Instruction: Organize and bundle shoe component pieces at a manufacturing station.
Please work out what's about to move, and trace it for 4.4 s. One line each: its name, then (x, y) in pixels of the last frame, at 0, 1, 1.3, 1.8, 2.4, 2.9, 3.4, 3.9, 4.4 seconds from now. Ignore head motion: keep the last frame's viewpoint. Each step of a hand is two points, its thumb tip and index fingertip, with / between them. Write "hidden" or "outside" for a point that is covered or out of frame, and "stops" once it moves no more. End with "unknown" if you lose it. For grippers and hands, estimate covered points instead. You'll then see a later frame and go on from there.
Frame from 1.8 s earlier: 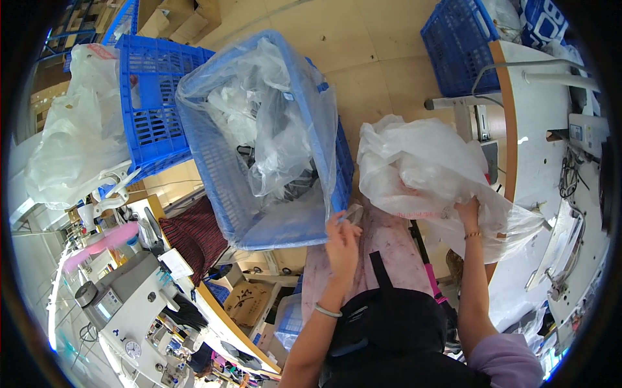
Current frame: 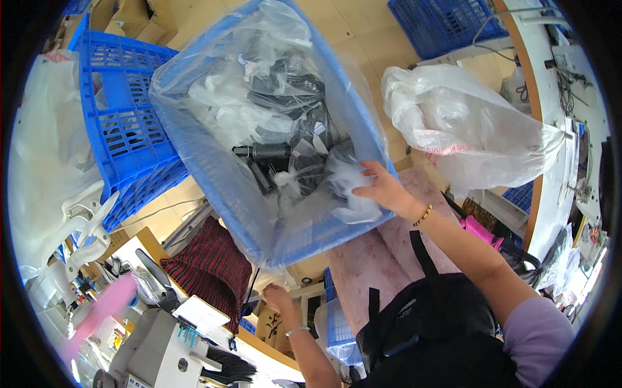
clear plastic bag: (350, 182) (295, 182) (294, 194) (322, 195) (336, 188) (346, 203) (352, 205) (373, 229) (373, 229)
clear plastic bag: (277, 39) (277, 39) (277, 39) (277, 39) (277, 39) (277, 39) (267, 36) (306, 142) (347, 183)
left hand: (272, 288)/(268, 285) (311, 195)/(308, 188) (271, 225)/(279, 225) (275, 228)/(282, 216) (292, 227)/(297, 214) (294, 245)/(301, 238) (323, 245)/(320, 242) (295, 206)/(300, 197) (316, 205)/(314, 206)
right hand: (353, 196)/(359, 167) (308, 185)/(318, 175) (337, 154)/(348, 178) (371, 183)/(383, 187) (372, 190)/(375, 174) (365, 215)/(359, 217) (282, 42)/(274, 30) (327, 243)/(317, 237) (339, 172)/(330, 163)

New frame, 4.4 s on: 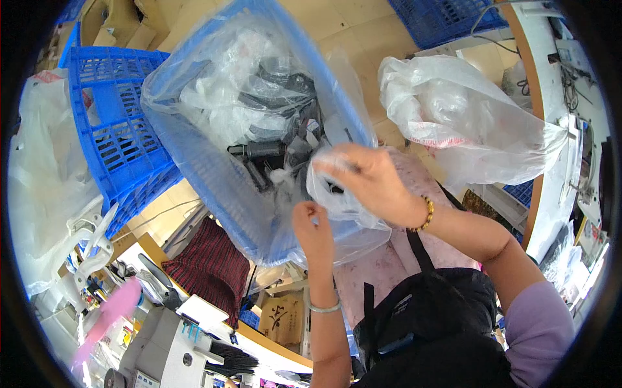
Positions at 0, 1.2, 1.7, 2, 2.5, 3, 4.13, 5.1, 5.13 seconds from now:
clear plastic bag: (358, 236) (358, 236) (337, 215) (334, 224) (337, 246) (373, 303) outside outside outside
clear plastic bag: (338, 184) (314, 159) (324, 158) (324, 158) (324, 158) (324, 158) hidden hidden hidden
stack of black shoe pieces: (313, 183) (313, 183) (313, 183) (313, 183) (313, 183) (342, 273) (306, 370) outside outside
left hand: (309, 205)/(309, 204) (241, 194)/(260, 195) (285, 191)/(256, 179) (309, 222)/(296, 214) (288, 244)/(303, 235) (423, 360)/(426, 332) outside outside outside
right hand: (323, 180)/(316, 170) (367, 111)/(366, 98) (349, 240)/(338, 230) (357, 248)/(348, 241) (363, 248)/(346, 237) (339, 240)/(339, 226) (310, 363)/(314, 354) outside/(323, 387) outside/(322, 387)

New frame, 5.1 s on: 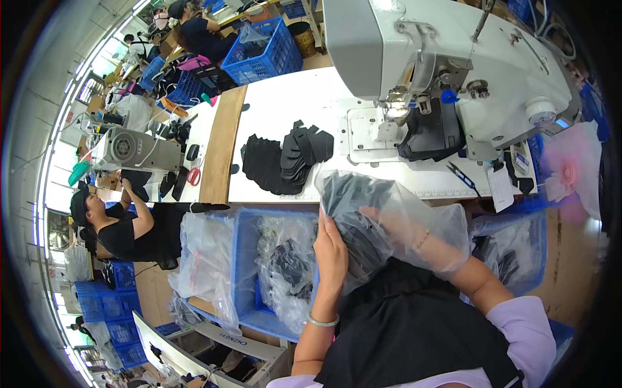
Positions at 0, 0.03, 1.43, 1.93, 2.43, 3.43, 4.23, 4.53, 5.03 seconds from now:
clear plastic bag: (387, 225) (390, 225) (412, 237) (380, 239) (308, 266) hidden hidden hidden hidden
stack of black shoe pieces: (355, 218) (357, 219) (385, 230) (391, 220) (374, 182) (360, 153) (340, 167) (334, 164) (331, 169)
left hand: (329, 219)/(325, 208) (332, 217)/(325, 205) (356, 190)/(348, 212) (251, 262)/(278, 262) (193, 331)/(201, 320) (365, 177)/(348, 152) (330, 161)/(347, 168) (325, 159)/(349, 165) (342, 193)/(355, 182)
right hand: (365, 220)/(360, 224) (368, 216)/(362, 222) (388, 229)/(377, 209) (405, 212)/(382, 218) (387, 159)/(368, 164) (349, 154)/(359, 151) (355, 169)/(352, 158) (356, 173)/(344, 155) (349, 186)/(340, 154)

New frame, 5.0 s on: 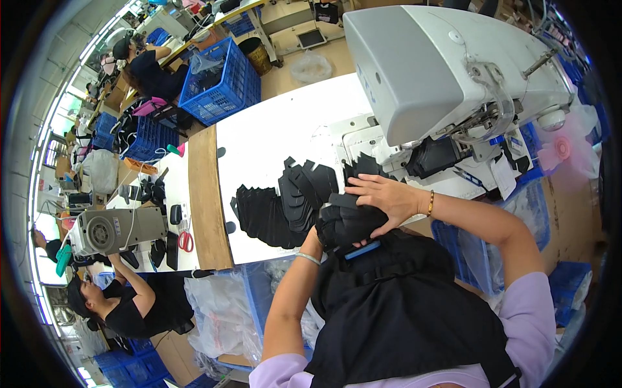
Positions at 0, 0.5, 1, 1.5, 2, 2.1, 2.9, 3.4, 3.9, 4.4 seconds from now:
stack of black shoe pieces: (348, 218) (358, 202) (357, 176) (360, 171) (366, 170) (369, 169) (358, 174) (359, 175) (353, 183) (355, 186)
left hand: (361, 235)/(370, 219) (353, 215)/(364, 208) (353, 191)/(368, 170) (337, 195)/(345, 178) (345, 186)/(351, 179) (351, 181)/(355, 176) (359, 198)/(353, 193) (362, 194)/(350, 186) (352, 192)/(360, 183) (377, 206)/(367, 192)
right hand: (375, 233)/(357, 204) (368, 228)/(368, 186) (360, 198)/(380, 161) (360, 194)/(375, 156) (366, 190)/(383, 151) (366, 190)/(383, 151) (359, 190)/(370, 147) (367, 179)/(375, 135) (346, 175)/(345, 159) (347, 189)/(355, 165)

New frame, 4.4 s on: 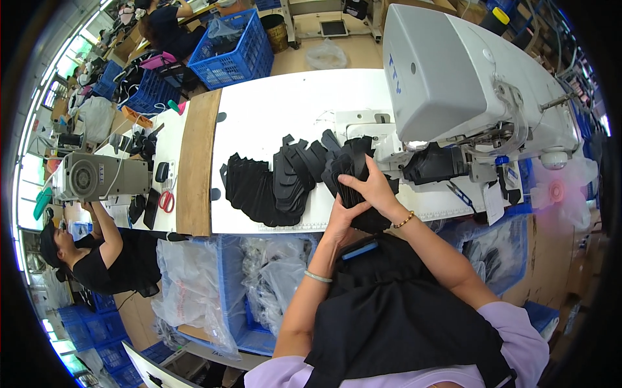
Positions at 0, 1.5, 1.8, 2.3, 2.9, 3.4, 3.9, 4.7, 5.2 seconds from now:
stack of black shoe pieces: (350, 177) (335, 178) (332, 171) (330, 175) (319, 178) (300, 168) (297, 164) (304, 157) (309, 150)
left hand: (368, 202)/(360, 185) (323, 192)/(340, 195) (335, 191)/(339, 189) (320, 192)/(324, 191) (290, 182)/(305, 179) (293, 173)/(300, 169) (291, 168)/(299, 162) (305, 155)/(308, 150) (325, 150)/(319, 142)
right hand: (343, 178)/(354, 157) (336, 191)/(345, 188) (341, 186)/(350, 180) (331, 185)/(346, 176) (333, 148)/(349, 144) (301, 169)/(313, 160) (301, 169)/(314, 159) (310, 153)/(323, 151) (319, 136)/(323, 138)

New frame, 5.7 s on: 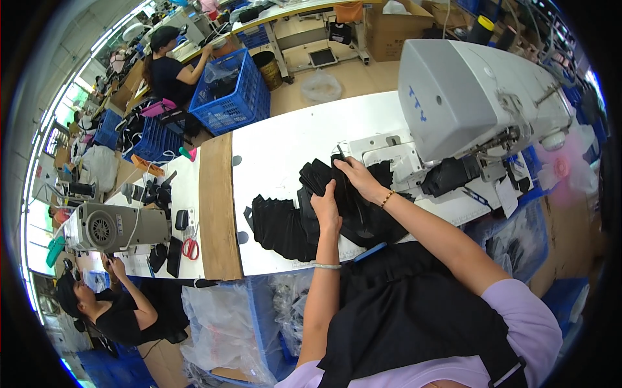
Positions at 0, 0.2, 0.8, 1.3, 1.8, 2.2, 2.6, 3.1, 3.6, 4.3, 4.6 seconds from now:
stack of black shoe pieces: (323, 179) (329, 176) (316, 182) (310, 173) (313, 186) (291, 205) (316, 206) (330, 214) (343, 214) (343, 207) (347, 205)
left hand: (332, 179)/(330, 177) (343, 178)/(338, 173) (328, 186)/(325, 183) (325, 181)/(319, 172) (336, 188)/(329, 178) (313, 199)/(310, 191) (309, 202)/(321, 194) (309, 204)/(333, 197) (315, 207)/(334, 203) (322, 208)/(348, 196) (334, 209)/(349, 194)
right hand: (337, 160)/(336, 168) (332, 157)/(331, 166) (377, 127)/(368, 136) (311, 176)/(322, 160) (328, 162)/(325, 157) (338, 170)/(347, 159) (335, 219)/(339, 205) (349, 241)/(355, 220) (377, 216)/(380, 203) (348, 229)/(347, 205) (349, 227)/(349, 206)

